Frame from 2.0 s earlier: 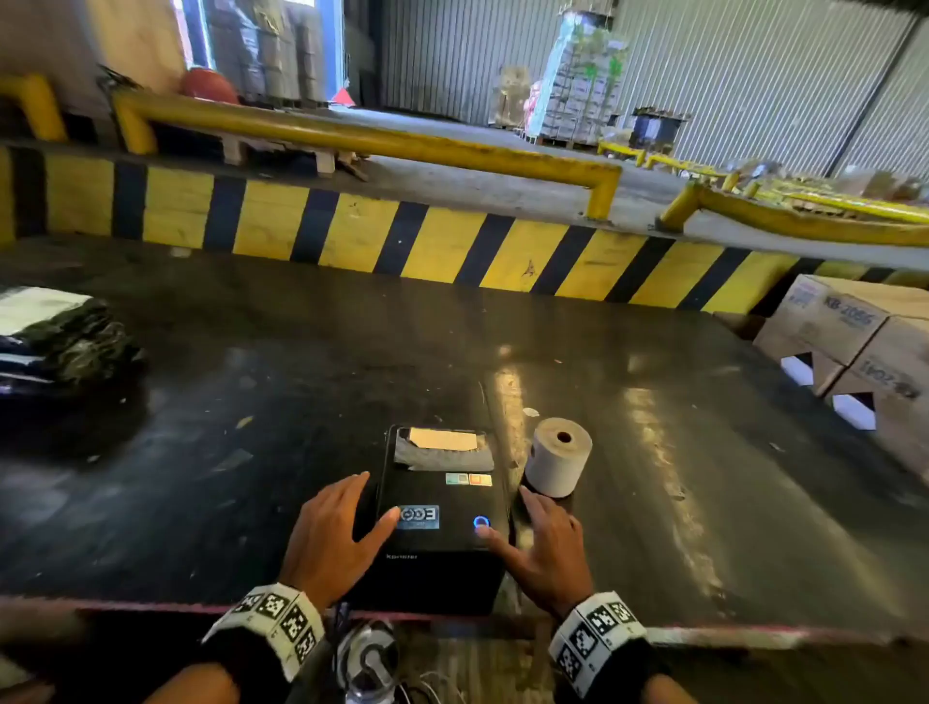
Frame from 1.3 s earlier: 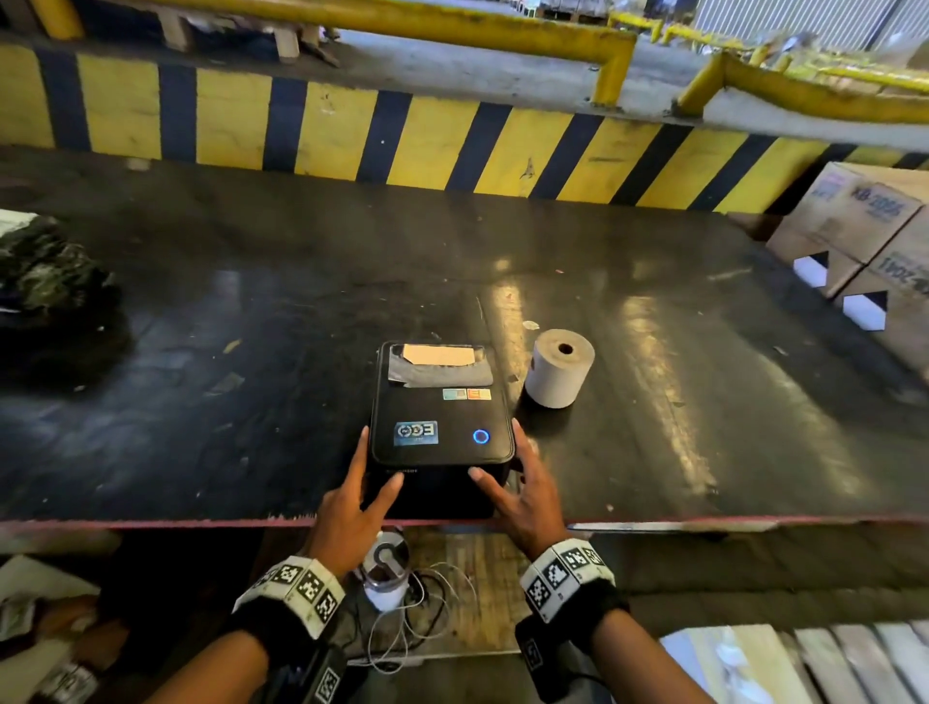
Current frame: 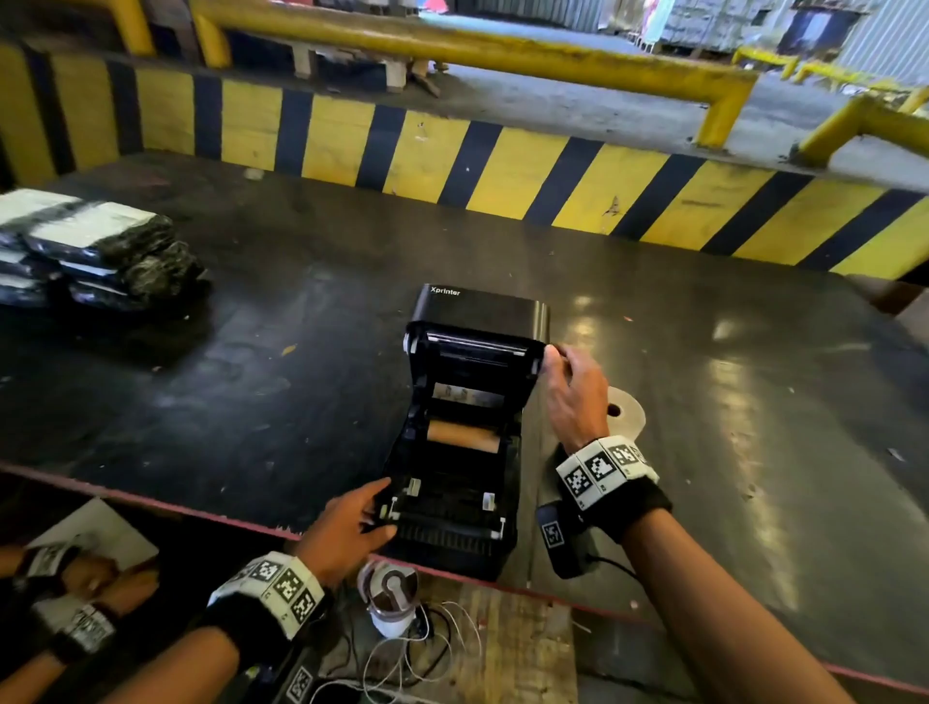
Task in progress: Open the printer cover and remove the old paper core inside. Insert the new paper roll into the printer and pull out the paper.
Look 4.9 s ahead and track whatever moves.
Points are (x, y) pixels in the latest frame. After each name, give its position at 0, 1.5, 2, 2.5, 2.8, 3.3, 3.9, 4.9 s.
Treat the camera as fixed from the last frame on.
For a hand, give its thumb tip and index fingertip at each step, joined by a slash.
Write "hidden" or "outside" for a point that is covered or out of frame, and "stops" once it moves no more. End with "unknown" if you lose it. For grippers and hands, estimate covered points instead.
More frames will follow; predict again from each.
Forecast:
brown cardboard core: (463, 435) (462, 433) (545, 398) (692, 490) (716, 508) (678, 500) (666, 501) (682, 493)
black roll spindle: hidden (424, 412) (515, 375) (657, 475) (678, 490) (669, 493) (658, 499) (635, 513)
flat black spindle end plate: hidden (505, 446) (586, 406) (716, 504) (737, 518) (700, 497) (686, 487) (704, 484)
left hand: (393, 530)/(390, 478) (424, 441)/(425, 422) (508, 403)/(510, 383) (630, 474)/(621, 480) (620, 486)/(613, 494) (627, 497)/(630, 500) (620, 493)/(607, 483) (561, 495)/(555, 492)
right hand: (549, 347)/(543, 357) (501, 448)/(504, 424) (580, 413)/(581, 396) (723, 497)/(720, 501) (742, 513)/(741, 517) (709, 492)/(705, 498) (694, 485)/(685, 472) (707, 487)/(706, 489)

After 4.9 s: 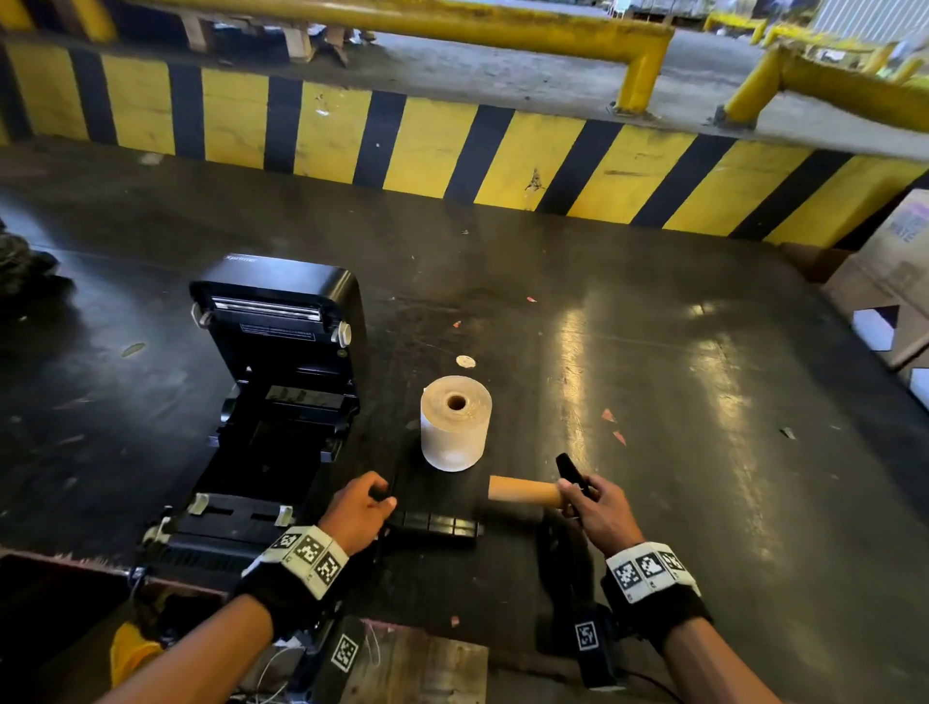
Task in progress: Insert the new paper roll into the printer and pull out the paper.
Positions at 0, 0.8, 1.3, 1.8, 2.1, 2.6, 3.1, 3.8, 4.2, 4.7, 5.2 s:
white paper roll: (454, 422) (454, 422) (454, 418) (459, 428) (461, 445) (458, 458) (454, 476) (403, 493) (353, 476) (328, 476) (391, 436)
brown cardboard core: (524, 492) (479, 506) stops
black roll spindle: (431, 524) (441, 537) (448, 542) (455, 547) (455, 547) (455, 547) (455, 547) (455, 547) (472, 516) (496, 472) (524, 423)
flat black spindle end plate: (572, 478) (518, 497) (527, 502) (535, 507) stops
orange tape strip: hidden hidden hidden (438, 404) (465, 435) (470, 471) (492, 512) (531, 594) stops
left hand: (392, 500)/(387, 497) (407, 499)/(396, 496) (421, 438)/(442, 428) (415, 388)/(448, 414) (447, 410)/(446, 423) (457, 441)/(441, 433) (451, 444)/(437, 459) (389, 460)/(380, 471) (330, 447)/(331, 453) (298, 448)/(298, 456) (352, 415)/(357, 415)
right hand: (559, 483)/(560, 485) (524, 496)/(526, 486) (444, 444)/(453, 407) (492, 476)/(495, 430) (510, 483)/(514, 444) (477, 461)/(471, 438) (499, 518)/(500, 516) (530, 576)/(527, 550) (378, 542)/(405, 514) (389, 525)/(397, 513) (586, 392)/(575, 381)

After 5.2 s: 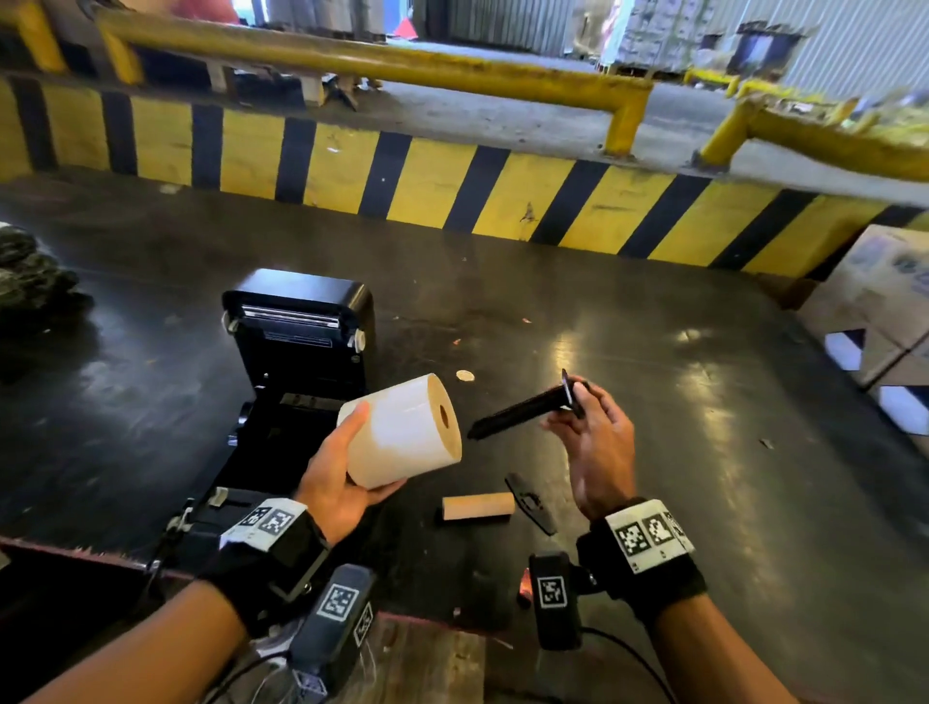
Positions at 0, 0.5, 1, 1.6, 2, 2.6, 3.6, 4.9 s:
white paper roll: (402, 431) (437, 427) (436, 409) (458, 417) (519, 428) (622, 468) (648, 489) (314, 396)
black roll spindle: (523, 412) (539, 411) (529, 399) (515, 419) (545, 426) (581, 434) (602, 449) hidden
flat black spindle end plate: (530, 502) (530, 502) (530, 502) (530, 502) (530, 502) (530, 502) (566, 476) (265, 375)
left hand: (369, 408)/(371, 412) (413, 403)/(405, 407) (411, 380)/(404, 388) (442, 385)/(421, 390) (509, 397)/(480, 392) (530, 481)/(531, 473) (562, 484)/(562, 475) (261, 391)/(279, 369)
right hand: (577, 388)/(567, 379) (601, 400)/(584, 385) (579, 400)/(562, 378) (512, 397)/(510, 378) (558, 403)/(538, 404) (682, 461)/(648, 456) (711, 486)/(678, 482) (347, 368)/(349, 370)

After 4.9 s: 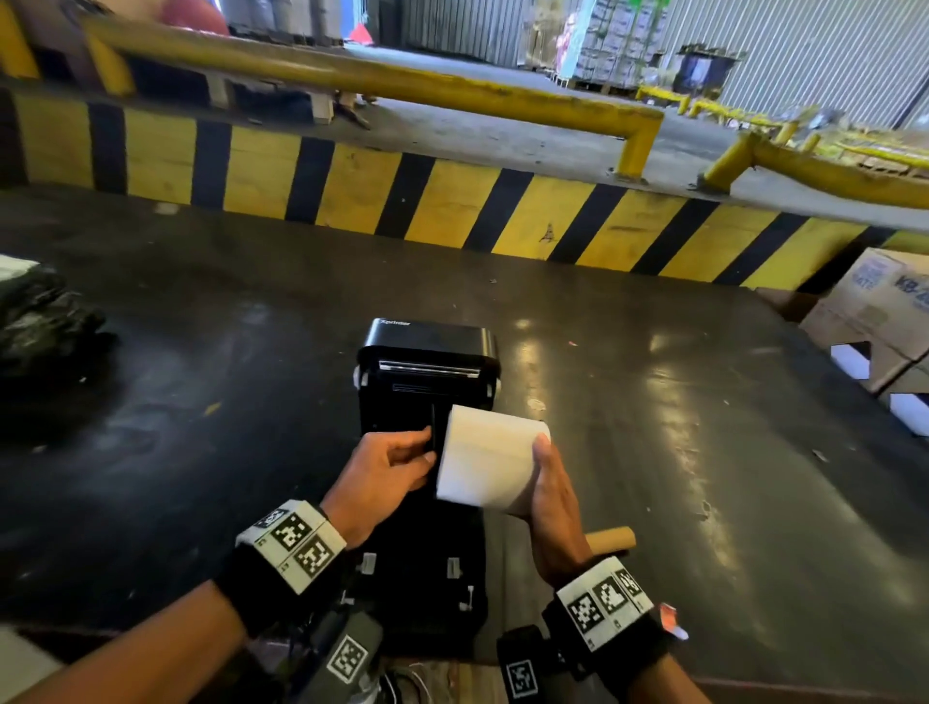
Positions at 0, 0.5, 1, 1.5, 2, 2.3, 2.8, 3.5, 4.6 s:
white paper roll: (491, 459) (421, 462) (408, 464) (414, 482) (416, 492) stops
flat black spindle end plate: (437, 440) (366, 461) hidden hidden hidden hidden hidden hidden hidden
left hand: (430, 455)/(434, 428) (365, 452)/(383, 448) (378, 469)/(384, 456) (387, 488)/(389, 470) (388, 505)/(388, 485) (390, 495)/(386, 507) (391, 504)/(376, 492) (383, 523)/(370, 509) (379, 532)/(369, 521)
right hand: (540, 432)/(511, 427) (454, 433)/(445, 416) (405, 479)/(452, 420) (422, 501)/(464, 448) (431, 514)/(465, 462) (439, 522)/(461, 470) (440, 515)/(454, 536) (442, 523)/(450, 551) (446, 542)/(450, 555)

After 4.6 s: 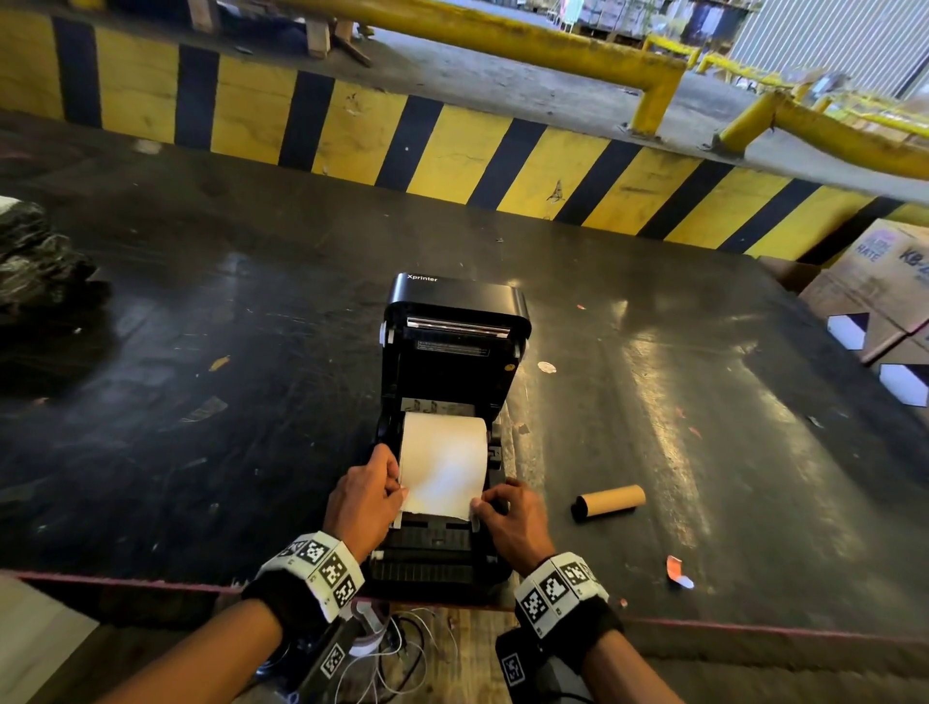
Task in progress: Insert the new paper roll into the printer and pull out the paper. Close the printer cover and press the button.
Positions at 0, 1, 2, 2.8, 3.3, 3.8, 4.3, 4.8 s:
white paper roll: (443, 457) (444, 457) (442, 462) (441, 462) (443, 465) (446, 476) (445, 478) (428, 622)
left hand: (405, 488)/(396, 478) (399, 495)/(390, 478) (396, 498)/(391, 487) (422, 578)/(422, 547) (412, 570)/(423, 564) (408, 633)/(416, 625) (399, 660)/(408, 653) (425, 439)/(415, 380)
right hand: (470, 498)/(476, 511) (469, 502)/(476, 517) (478, 494)/(476, 503) (445, 586)/(439, 553) (457, 581)/(452, 590) (472, 637)/(484, 671) (460, 663)/(460, 680) (476, 428)/(494, 355)

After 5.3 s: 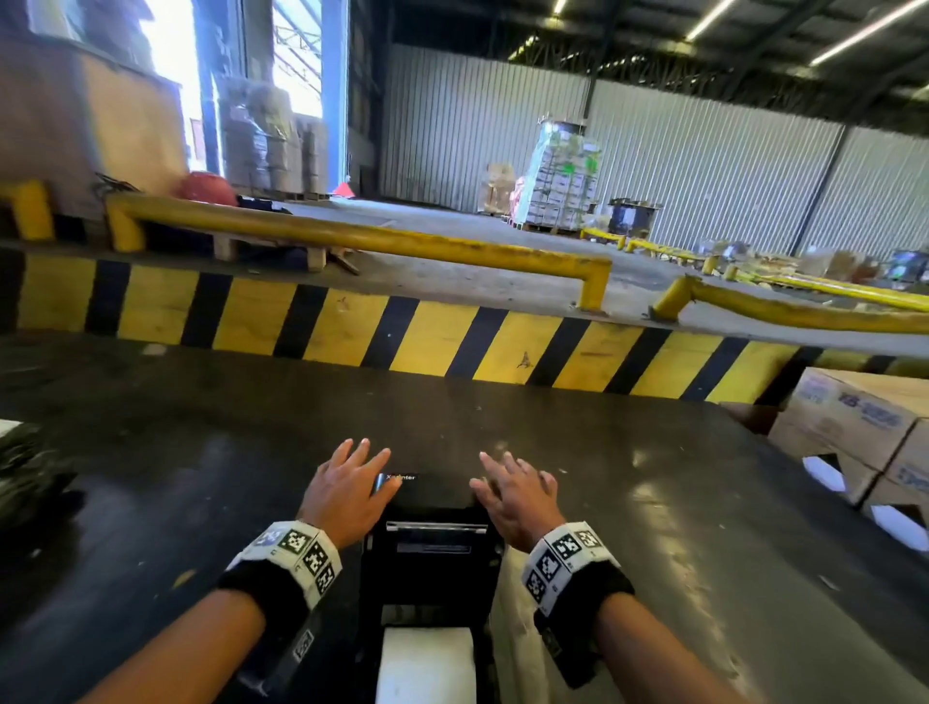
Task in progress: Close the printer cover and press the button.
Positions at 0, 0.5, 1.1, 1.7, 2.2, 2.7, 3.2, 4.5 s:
black printer cover: (433, 530) (434, 556) outside outside stops
left hand: (397, 475)/(387, 446) (397, 548)/(391, 531) outside outside outside outside outside outside
right hand: (475, 480)/(482, 453) (479, 557)/(481, 524) outside outside outside outside stops

